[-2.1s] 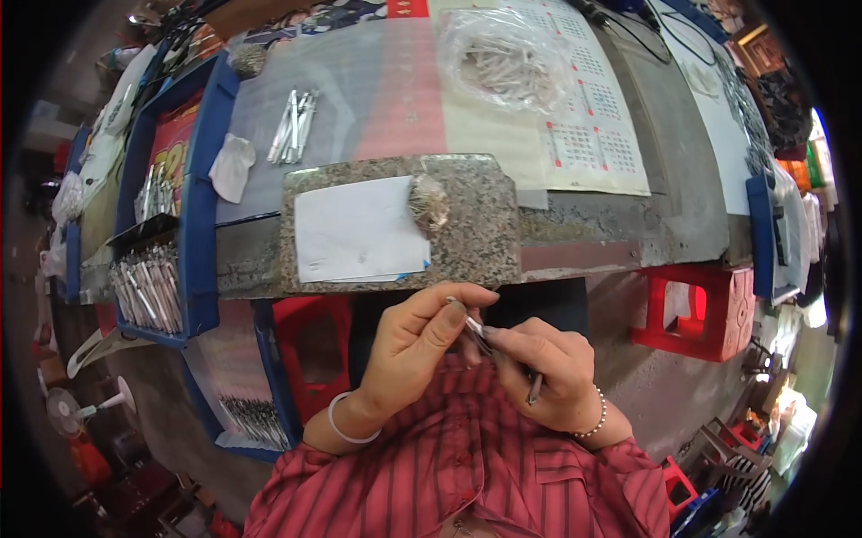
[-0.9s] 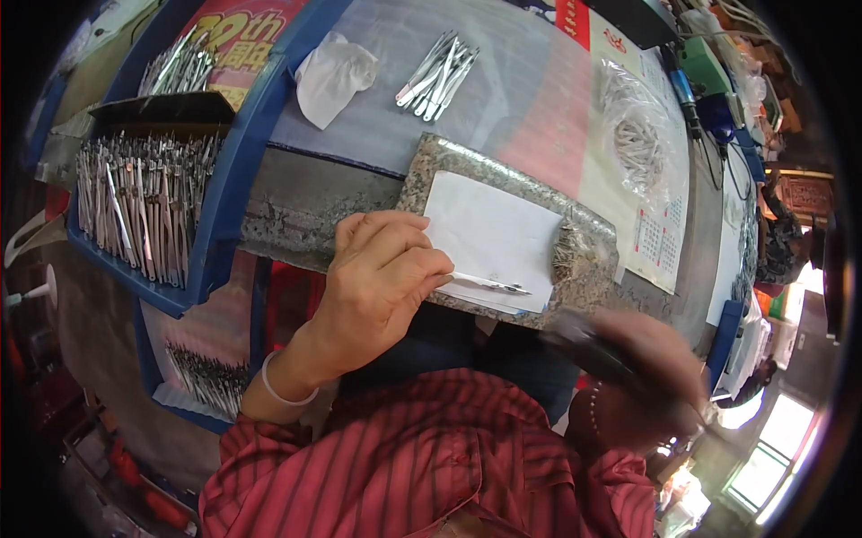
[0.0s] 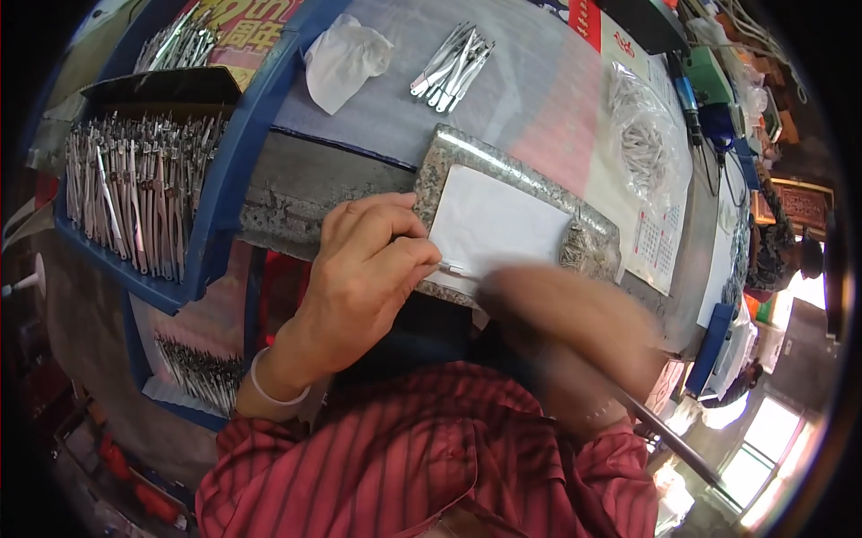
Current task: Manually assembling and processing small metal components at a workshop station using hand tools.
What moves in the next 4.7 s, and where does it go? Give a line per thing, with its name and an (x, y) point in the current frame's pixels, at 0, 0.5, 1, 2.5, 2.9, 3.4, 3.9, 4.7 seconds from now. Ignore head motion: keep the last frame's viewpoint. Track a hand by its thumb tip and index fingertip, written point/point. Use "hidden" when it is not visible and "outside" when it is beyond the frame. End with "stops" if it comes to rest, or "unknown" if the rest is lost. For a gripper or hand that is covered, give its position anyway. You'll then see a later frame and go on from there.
screwdriver with dark handle: (606, 387) (629, 323) (610, 307) (487, 351) (480, 338) (457, 313) hidden hidden
slim silver metal piece: (465, 274) (474, 275) (474, 275) (458, 57) (456, 63) hidden hidden hidden
left hand: (422, 266)/(432, 252) (424, 267)/(431, 254) (421, 266)/(431, 252) (422, 73)/(416, 69) (430, 93)/(421, 94) (527, 334)/(532, 329) (515, 401)/(517, 396) (506, 394)/(506, 387)
right hand: (512, 346)/(518, 312) (615, 296)/(561, 267) (555, 284)/(531, 262) (478, 370)/(471, 359) (474, 358)/(463, 344) (456, 334)/(449, 324) (439, 340)/(438, 331) (455, 359)/(451, 346)

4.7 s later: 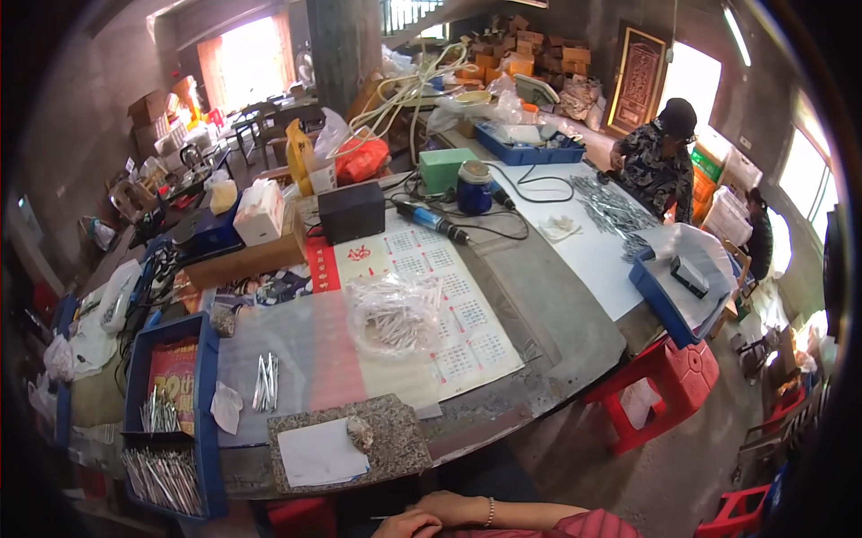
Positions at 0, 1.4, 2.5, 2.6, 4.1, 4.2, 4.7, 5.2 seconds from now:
screwdriver with dark handle: hidden (413, 517) (366, 525) stops
bunch of silver metal pieces: hidden hidden (167, 424) (167, 424) (182, 420) stops
left hand: (439, 528)/(439, 524) outside/(307, 536) (144, 419)/(142, 419) (145, 421)/(145, 421) (190, 429)/(173, 429) (189, 424)/(171, 425) (195, 433)/(181, 427) (193, 429)/(182, 402)
right hand: (419, 526)/(416, 520) (412, 532)/(406, 526) (363, 537)/(367, 533) (361, 537)/(366, 533) outside outside outside outside

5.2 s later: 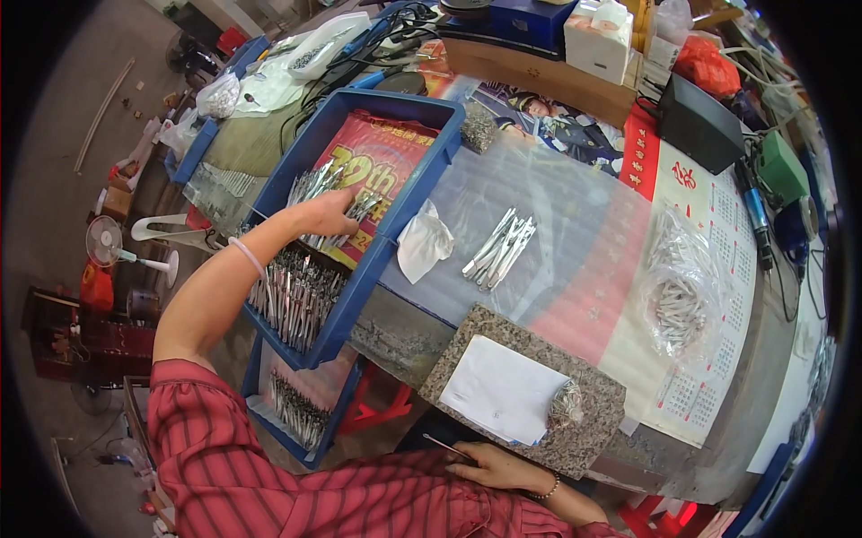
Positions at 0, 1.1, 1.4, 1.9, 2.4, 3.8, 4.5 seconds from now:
screwdriver with dark handle: (455, 452) (453, 447) (457, 445) (480, 432) (493, 470) (668, 290) (660, 290)
bunch of silver metal pieces: (353, 213) (387, 105) (567, 211) (597, 259) stops
slim silver metal piece: hidden hidden hidden hidden hidden (424, 462) (446, 465)
left hand: (355, 230)/(359, 189) (384, 124)/(373, 117) (548, 226)/(541, 209) (584, 253)/(565, 250) (560, 247)/(551, 246) (404, 463)/(416, 449) (434, 470)/(441, 457)
right hand: (449, 471)/(450, 463) (447, 466)/(450, 458) (451, 462)/(453, 456) (473, 453)/(472, 444) (487, 487)/(492, 474) (674, 316)/(674, 301) (668, 312)/(671, 304)

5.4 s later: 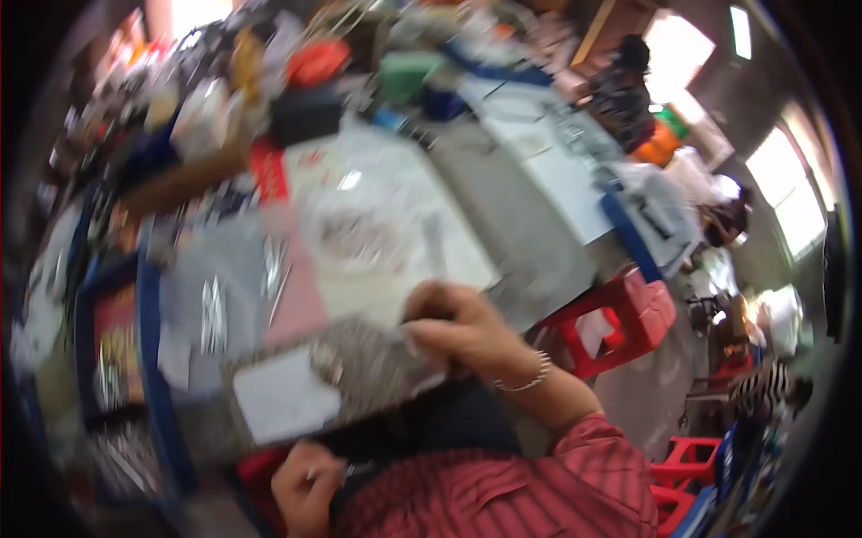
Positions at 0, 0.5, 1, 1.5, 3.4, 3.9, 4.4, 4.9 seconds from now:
screwdriver with dark handle: (391, 322) (434, 385) (435, 396) (437, 407) (421, 468) (396, 427) (348, 430) (290, 445)
slim silver metal piece: (343, 469) (391, 453) hidden hidden (366, 447) (314, 433) (294, 416) (282, 420)
small white sleeve: (409, 339) (402, 425) (374, 414) (396, 418) hidden hidden hidden hidden
left hand: (334, 460)/(338, 467) (398, 445)/(400, 436) (374, 430)/(378, 439) (390, 423)/(396, 429) (350, 441)/(362, 430) (294, 444)/(283, 437) (278, 427)/(269, 421) (265, 429)/(256, 421)
right hand: (410, 330)/(408, 324) (406, 407)/(407, 400) (391, 428)/(381, 420) (402, 428)/(397, 423) (391, 460)/(378, 449) (363, 442)/(348, 411) (337, 434)/(328, 415) (271, 437)/(266, 421)

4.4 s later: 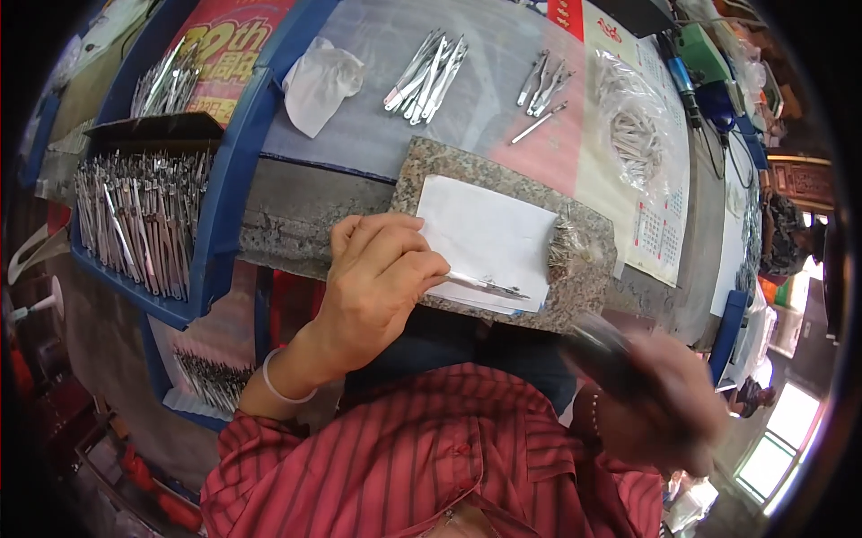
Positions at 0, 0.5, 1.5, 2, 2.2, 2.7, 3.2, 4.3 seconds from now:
screwdriver with dark handle: (653, 397) (596, 391) (633, 314) (632, 347) (624, 359) (580, 299) (565, 315) (547, 364)
slim silver metal piece: (480, 284) (455, 278) (464, 278) (472, 280) (468, 280) (458, 274) (455, 275) (403, 46)
left hand: (431, 279)/(437, 268) (405, 268)/(410, 255) (403, 270)/(410, 258) (400, 267)/(405, 256) (396, 268)/(401, 259) (403, 266)/(409, 257) (401, 267)/(407, 263) (349, 85)/(343, 85)
right hand: (639, 394)/(588, 340) (508, 334)/(508, 301) (622, 290)/(559, 263) (632, 338)/(573, 319) (617, 357)/(566, 334) (512, 294)/(510, 283) (505, 309)/(517, 288) (522, 377)/(516, 370)

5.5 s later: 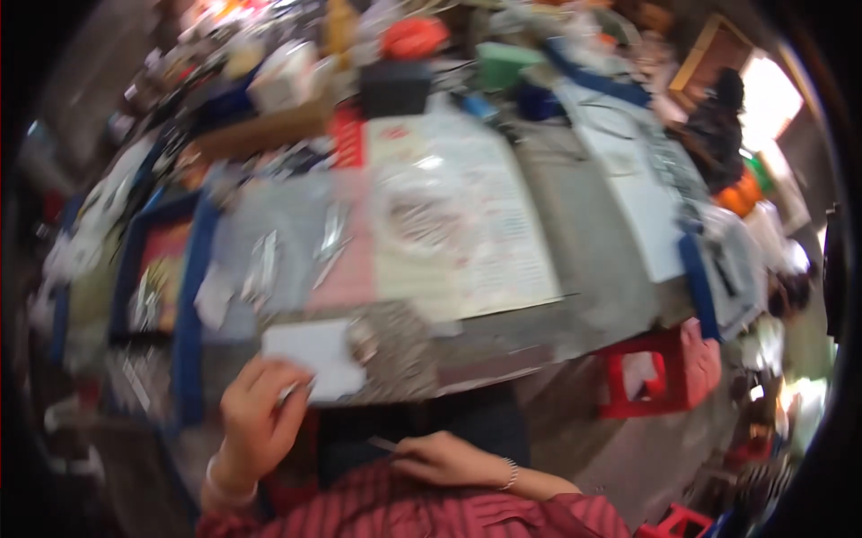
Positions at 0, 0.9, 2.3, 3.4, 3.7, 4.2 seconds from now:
screwdriver with dark handle: (401, 451) (455, 430) (449, 177) (415, 462) stops
slim silver metal piece: (330, 265) (299, 254) (291, 443) (349, 436) stops
left hand: (299, 384)/(303, 375) (292, 271)/(286, 273) (274, 434)/(287, 430) (331, 427)/(348, 419) stops
right hand: (398, 468)/(399, 460) (443, 444)/(440, 435) (432, 216)/(438, 209) (386, 449)/(368, 438) (384, 448)/(364, 437) (380, 445)/(363, 431)

